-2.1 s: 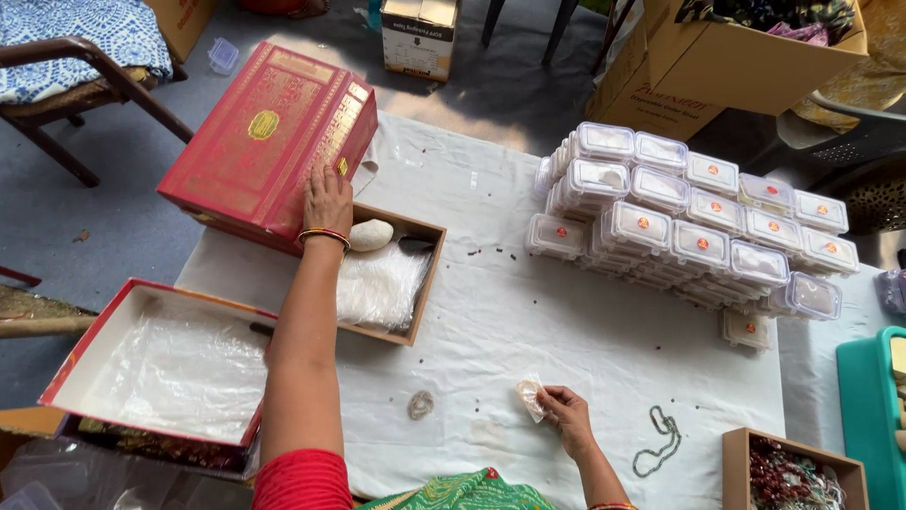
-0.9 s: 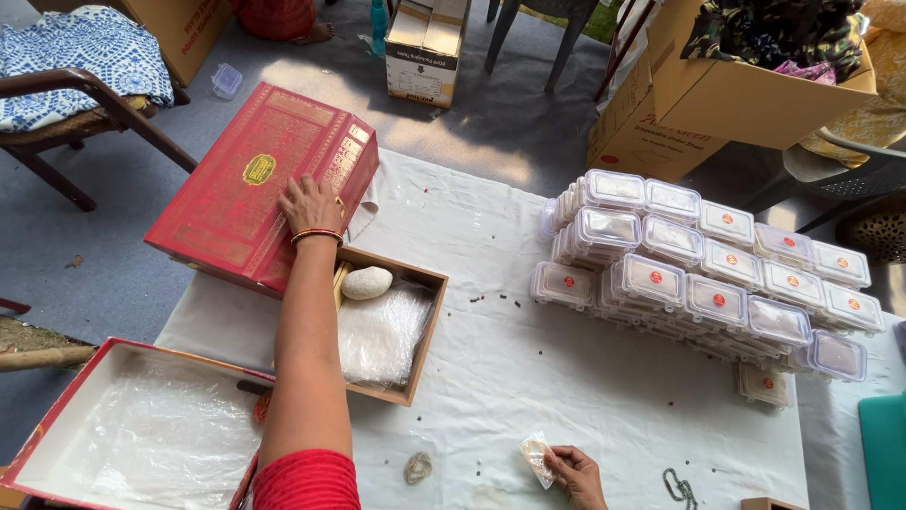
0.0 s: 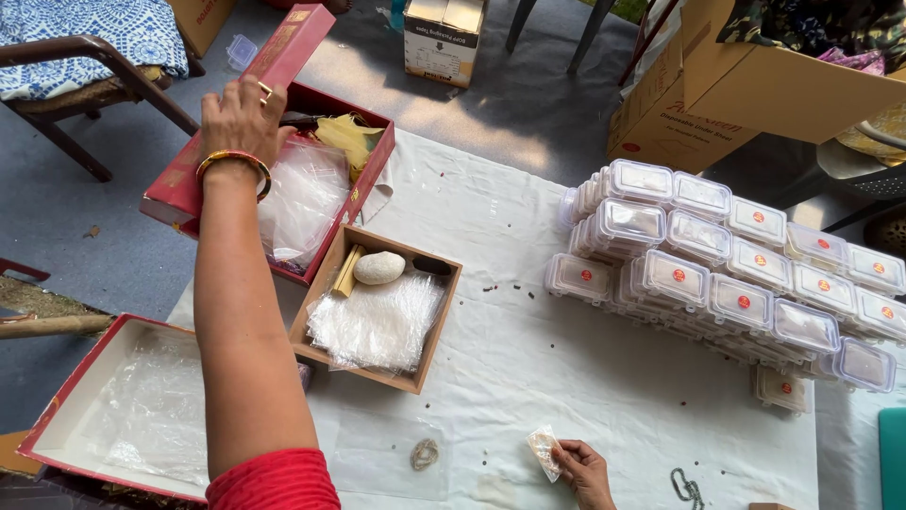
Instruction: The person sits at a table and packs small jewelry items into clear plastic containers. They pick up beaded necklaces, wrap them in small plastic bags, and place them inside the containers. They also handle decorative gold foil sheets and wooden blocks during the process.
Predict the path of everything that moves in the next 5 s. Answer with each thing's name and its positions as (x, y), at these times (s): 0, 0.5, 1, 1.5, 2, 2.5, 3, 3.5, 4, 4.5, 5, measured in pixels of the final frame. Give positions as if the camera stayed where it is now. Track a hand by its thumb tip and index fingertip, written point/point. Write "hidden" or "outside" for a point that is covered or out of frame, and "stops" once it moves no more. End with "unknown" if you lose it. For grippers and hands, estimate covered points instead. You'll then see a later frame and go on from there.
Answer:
red and gold hinged box: (276, 163) (280, 162) (275, 202) (222, 399) stops
open red box with plastic sheets: (142, 408) (142, 408) (142, 408) (142, 408) (142, 408) (142, 408) (178, 402) (151, 392) (217, 284) (240, 200) (246, 229)
purple box of foil pouches: outside outside outside outside outside outside outside outside outside outside (153, 477)
left hand: (291, 129)/(274, 88) (302, 164)/(307, 114) (341, 223)/(348, 200) (378, 362)/(362, 364) (377, 365)/(335, 363) (378, 371)/(321, 351) (188, 458)/(134, 467) (138, 473)/(105, 465) (201, 346)/(158, 336) (225, 238)/(184, 236) (287, 458)/(259, 450)

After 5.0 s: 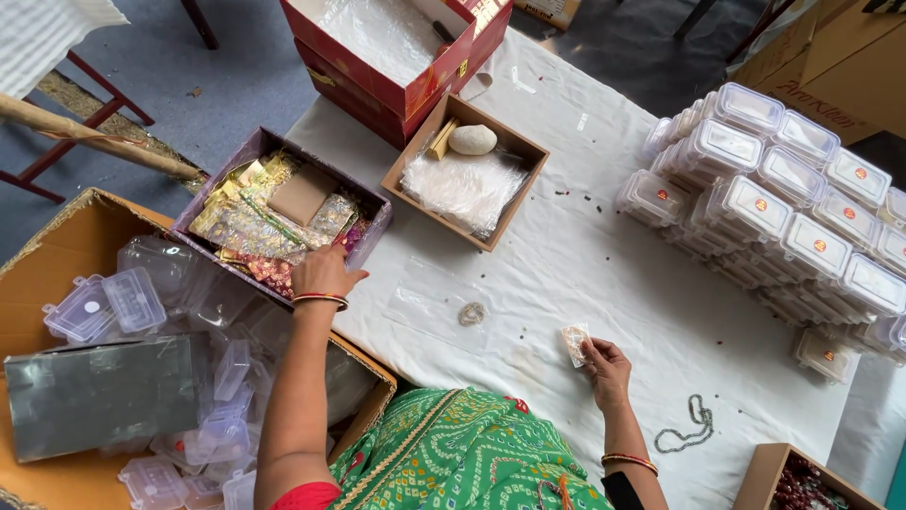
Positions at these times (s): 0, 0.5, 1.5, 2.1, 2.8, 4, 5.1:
purple box of foil pouches: (280, 220) (339, 244) stops
small plastic bag of beads: (575, 344) (573, 346) (570, 351) (577, 354) (617, 335) (614, 349) (611, 351)
gold and silver foil pouch: (330, 217) (330, 217) (452, 238) (531, 298) (526, 309) (494, 291) (494, 291)
brown cardboard square: (302, 195) (302, 195) (302, 195) (302, 195) (302, 195) (302, 195) (309, 176)
gold and silver foil pouch: hidden hidden hidden hidden hidden (356, 247) (351, 209)
left hand: (364, 271)/(342, 259) (417, 287)/(397, 287) (434, 218)/(434, 214) (509, 294)/(508, 256) (555, 346)/(558, 343) (341, 234)/(335, 216) (333, 191)/(294, 149)
right hand: (588, 343)/(588, 339) (586, 344)/(588, 340) (585, 350)/(585, 346) (587, 353)/(588, 349) (626, 342)/(629, 338) (623, 352)/(626, 351) (620, 353)/(623, 352)

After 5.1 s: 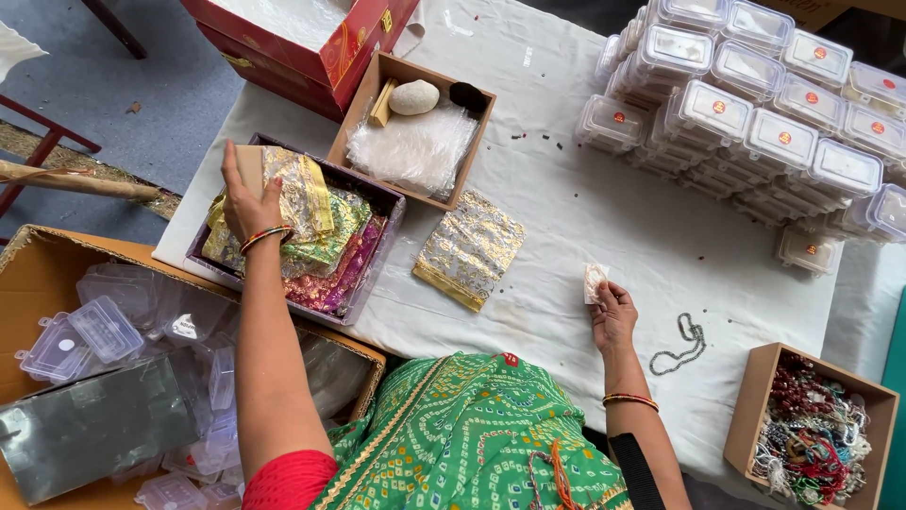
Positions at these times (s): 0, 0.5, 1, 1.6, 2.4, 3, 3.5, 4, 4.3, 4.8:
small plastic bag of beads: (596, 283) (597, 281) (598, 284) (534, 285) (526, 287) (536, 273) hidden hidden hidden hidden
gold and silver foil pouch: (470, 251) (470, 251) (470, 251) (477, 240) (499, 234) (522, 243) (519, 253) (531, 261) (528, 269) (524, 265)
brown cardboard square: (251, 170) (236, 190) (259, 199) (288, 211) stops
gold and silver foil pouch: (300, 194) (321, 199) stops
left hand: (280, 180)/(227, 144) (237, 198)/(229, 184) (300, 195)/(291, 171) (457, 279)/(463, 271) (510, 270)/(507, 259) (517, 272)/(537, 258) (531, 303)/(560, 283) (536, 324)/(572, 313) (515, 276)/(534, 262) (488, 298)/(516, 272)
right hand: (604, 283)/(607, 281) (607, 281)/(609, 280) (607, 285)/(610, 283) (549, 284)/(552, 282) (532, 296)/(527, 271) (544, 278)/(544, 270) (540, 285)/(535, 276) (550, 272)/(540, 260) (521, 294)/(531, 276) (531, 309)/(523, 296)

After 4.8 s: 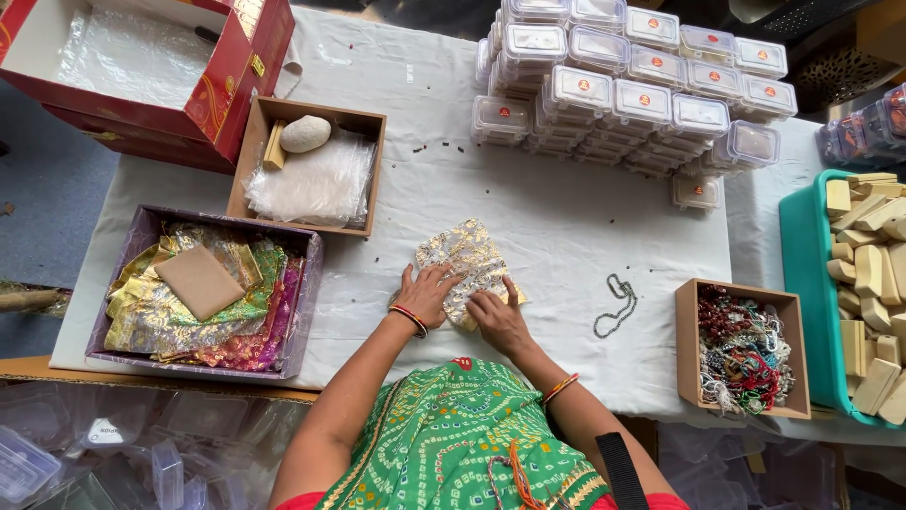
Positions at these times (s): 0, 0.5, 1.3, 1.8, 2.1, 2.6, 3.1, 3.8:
gold and silver foil pouch: (464, 269) (459, 275) (491, 277) (495, 270) (475, 255) (485, 283) (493, 269) (488, 283)
left hand: (438, 310)/(458, 278) (448, 268)/(447, 245) (442, 270)/(443, 262) (451, 277)/(453, 269) (458, 272)/(428, 257) (468, 294)/(467, 283) (462, 281)/(464, 278) (474, 293)/(477, 284)
right hand: (480, 309)/(469, 299) (486, 273)/(475, 250) (540, 260)/(534, 254) (533, 251)/(538, 257) (484, 273)/(472, 290) (483, 290)/(482, 278) (479, 302)/(479, 283) (495, 272)/(487, 267)

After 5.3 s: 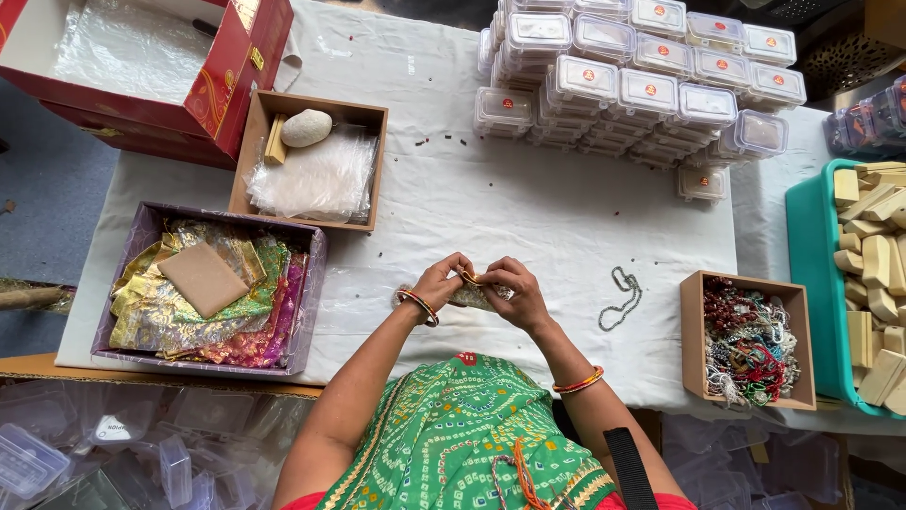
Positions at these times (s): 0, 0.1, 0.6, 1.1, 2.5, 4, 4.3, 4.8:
gold and silver foil pouch: (477, 292) (478, 293) (481, 293) (521, 281) (528, 290) (505, 317) (505, 313) (517, 312)
clear plastic container with red sticker: hidden hidden hidden hidden (266, 474) (517, 301) stops
left hand: (464, 280)/(471, 275) (464, 280)/(467, 279) (471, 286)/(471, 266) (191, 380)/(176, 369) (254, 453)/(240, 452) (520, 273)/(509, 264) (503, 333)/(507, 311) (504, 321)/(503, 322)
right hand: (488, 286)/(482, 276) (483, 288)/(481, 285) (481, 289)/(480, 278) (524, 274)/(524, 268) (533, 283)/(534, 278) (518, 318)/(508, 311) (520, 319)/(504, 307) (532, 325)/(526, 315)

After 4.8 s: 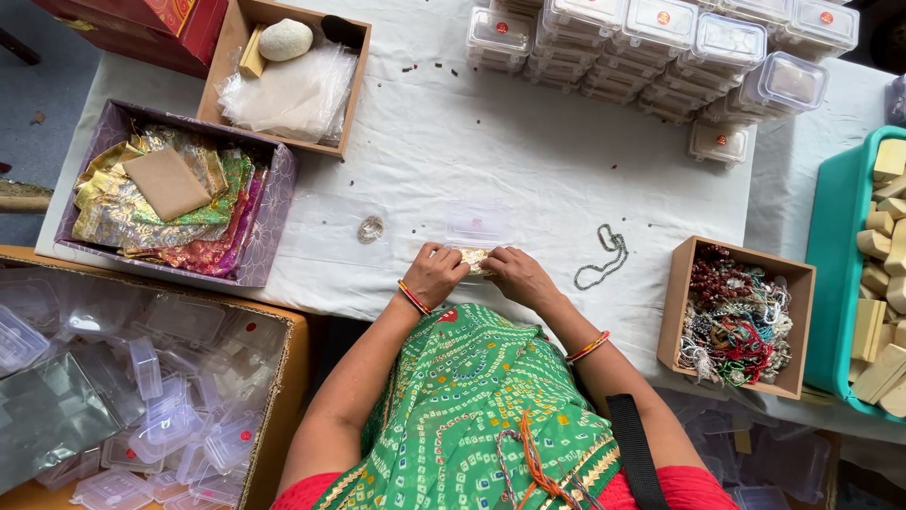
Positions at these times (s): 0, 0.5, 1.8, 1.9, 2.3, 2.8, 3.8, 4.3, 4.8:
clear plastic container with red sticker: (474, 248) (475, 248) (470, 256) (473, 251) (483, 256) (500, 251) (727, 138) (727, 134) (738, 128)
left hand: (459, 268)/(458, 269) (457, 266)/(459, 265) (461, 273)/(460, 240) (466, 266)/(460, 235) (473, 259)/(470, 234) (478, 268)/(487, 215) (460, 276)/(455, 222) (461, 278)/(455, 223) (465, 271)/(461, 216)
right hand: (488, 277)/(484, 266) (496, 271)/(492, 271) (492, 287)/(486, 250) (492, 269)/(493, 237) (502, 259)/(503, 219) (517, 263)/(511, 241) (720, 167)/(753, 146) (692, 164)/(757, 135) (712, 261)/(729, 256)

